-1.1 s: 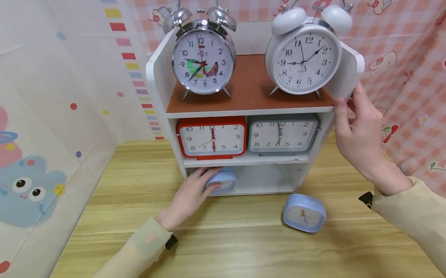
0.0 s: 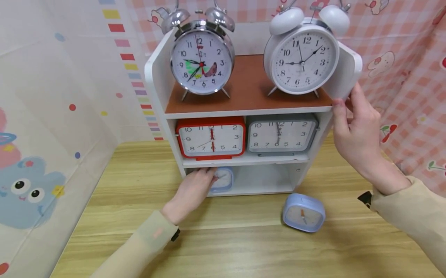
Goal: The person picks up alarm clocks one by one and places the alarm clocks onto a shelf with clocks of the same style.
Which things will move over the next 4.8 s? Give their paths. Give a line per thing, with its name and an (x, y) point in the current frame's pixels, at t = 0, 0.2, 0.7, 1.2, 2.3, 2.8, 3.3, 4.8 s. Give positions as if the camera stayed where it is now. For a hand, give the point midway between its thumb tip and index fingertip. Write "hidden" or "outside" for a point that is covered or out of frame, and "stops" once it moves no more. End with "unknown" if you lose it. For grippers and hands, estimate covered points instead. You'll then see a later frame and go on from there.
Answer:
small light blue alarm clock: (304, 213) (304, 213) (304, 213) (304, 213) (302, 215) (285, 199) (273, 185) (269, 178)
left hand: (216, 173) (219, 174) (256, 193) (285, 202) (299, 206) (283, 191) (271, 177) (266, 169)

